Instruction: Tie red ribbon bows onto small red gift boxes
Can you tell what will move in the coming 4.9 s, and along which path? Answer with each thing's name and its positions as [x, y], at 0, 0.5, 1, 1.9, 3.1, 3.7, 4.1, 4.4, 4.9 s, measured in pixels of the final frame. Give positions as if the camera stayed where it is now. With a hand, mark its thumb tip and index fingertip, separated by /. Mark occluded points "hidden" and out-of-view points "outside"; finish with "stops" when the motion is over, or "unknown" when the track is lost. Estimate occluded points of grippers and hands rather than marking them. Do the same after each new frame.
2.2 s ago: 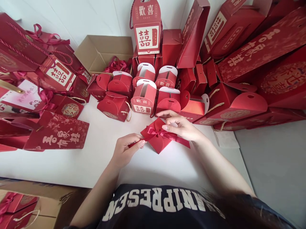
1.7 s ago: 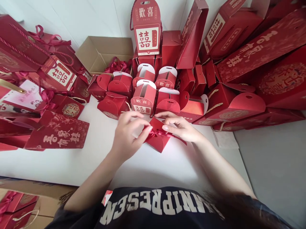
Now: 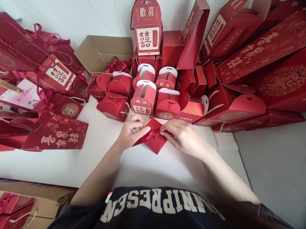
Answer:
left hand: [148, 127]/[140, 135] [148, 128]/[135, 136] [151, 128]/[138, 138] [153, 130]/[144, 141] [150, 128]/[144, 140] [150, 126]/[143, 139] [153, 132]/[140, 135] [153, 132]/[138, 133] [154, 145]/[141, 139]
right hand: [163, 133]/[163, 134] [161, 132]/[173, 143] [162, 137]/[168, 142] [168, 134]/[167, 132] [171, 131]/[173, 130] [160, 146]/[153, 145] [156, 151]/[147, 151] [159, 155]/[156, 161] [164, 129]/[160, 128]

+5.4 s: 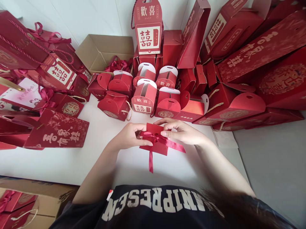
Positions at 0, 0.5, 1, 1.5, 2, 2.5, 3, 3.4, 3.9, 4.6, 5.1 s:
small red gift box with ribbon bow: [155, 139] [154, 138] [154, 137] [157, 140] [157, 143] [153, 142] [150, 140] [149, 138] [149, 137] [152, 139] [153, 138]
left hand: [153, 145]/[140, 138] [152, 145]/[140, 139] [152, 142]/[140, 139] [158, 141]/[138, 134] [153, 134]/[140, 139] [150, 134]/[133, 138] [146, 130]/[131, 135] [144, 127]/[132, 136] [143, 124]/[134, 134] [148, 131]/[139, 139] [148, 131]/[141, 140]
right hand: [161, 134]/[167, 141] [162, 131]/[169, 139] [163, 128]/[170, 137] [164, 117]/[171, 134] [162, 125]/[171, 137] [162, 126]/[160, 127] [163, 143]/[177, 152] [165, 143]/[174, 151] [166, 145]/[171, 149] [158, 139]/[155, 137] [158, 138]/[157, 137]

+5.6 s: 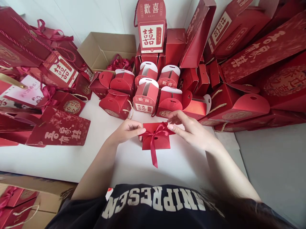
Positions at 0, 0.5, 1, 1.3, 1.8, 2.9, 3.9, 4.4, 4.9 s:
small red gift box with ribbon bow: [156, 136] [155, 134] [156, 136] [157, 136] [157, 136] [156, 139] [164, 144] [163, 148] [152, 94]
left hand: [146, 130]/[141, 138] [146, 129]/[137, 137] [146, 128]/[140, 135] [147, 129]/[138, 134] [147, 128]/[139, 134] [145, 128]/[140, 128] [156, 154]/[155, 137] [159, 162]/[163, 130] unknown
right hand: [168, 127]/[168, 121] [172, 133]/[172, 128] [175, 141]/[177, 139] [178, 127]/[176, 131] [166, 127]/[169, 132] [166, 132]/[169, 139] [166, 122]/[172, 136] [166, 115]/[169, 129] [194, 80]/[188, 71]

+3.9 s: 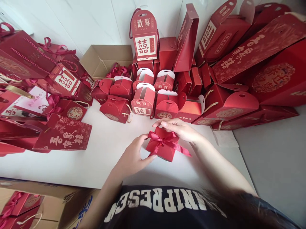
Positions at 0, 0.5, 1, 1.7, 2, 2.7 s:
small red gift box with ribbon bow: [163, 144] [161, 148] [147, 97] [138, 83] [140, 79] [143, 78]
left hand: [155, 154]/[154, 138] [159, 162]/[161, 131] unknown
right hand: [162, 122]/[170, 136] [162, 116]/[167, 130] [182, 83]/[177, 76] [166, 90]/[168, 90] [158, 92]/[161, 94] [144, 100]/[141, 106]

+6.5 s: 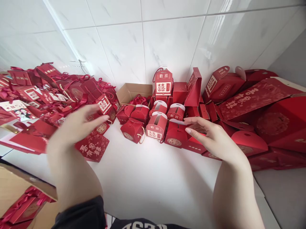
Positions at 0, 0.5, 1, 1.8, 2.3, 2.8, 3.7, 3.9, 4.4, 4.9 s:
small red gift box with rope handle: [132, 131] [140, 136] [151, 148] [159, 147] stops
red satin ribbon: hidden hidden hidden hidden hidden [139, 93] [165, 135] [167, 129] [162, 129] [157, 145]
left hand: [102, 115]/[92, 103] [142, 145]/[144, 135] [150, 160]/[156, 146] [143, 96]/[141, 95] [141, 88]/[139, 87] [141, 87]/[140, 87] [162, 129]/[168, 131] [159, 125]/[167, 125] [157, 116]/[162, 119] [146, 107]/[148, 109]
right hand: [188, 129]/[184, 121] [196, 125]/[193, 122] [193, 126]/[189, 124] [181, 131]/[179, 131] [182, 130]/[178, 130] [183, 129]/[180, 130] [174, 128]/[160, 138] [167, 131]/[157, 138] [163, 142]/[160, 152] [167, 192]/[171, 192]

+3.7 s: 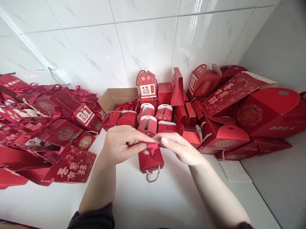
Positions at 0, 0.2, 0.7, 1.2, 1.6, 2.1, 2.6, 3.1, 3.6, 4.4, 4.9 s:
red satin ribbon: [152, 147] [154, 139] [148, 139] [146, 158] [145, 158] [150, 146] [163, 148] [154, 150] [154, 139] [156, 142] [151, 142]
left hand: [148, 140]/[154, 141] [146, 134]/[153, 133] [142, 124]/[148, 128] [131, 115]/[133, 117] [134, 120]/[135, 118] [148, 126]/[150, 121] [165, 147]/[169, 149] [157, 135]/[159, 143] [153, 140]/[158, 142] [155, 142]/[156, 148] [152, 151]/[158, 153]
right hand: [160, 138]/[147, 150] [153, 142]/[144, 150] [150, 156]/[148, 166] [158, 220]/[164, 214] [160, 174]/[157, 162] [157, 134]/[158, 141] [169, 122]/[172, 131] [170, 124]/[167, 122] [158, 135]/[153, 139] [161, 145]/[152, 151] [158, 135]/[153, 142]

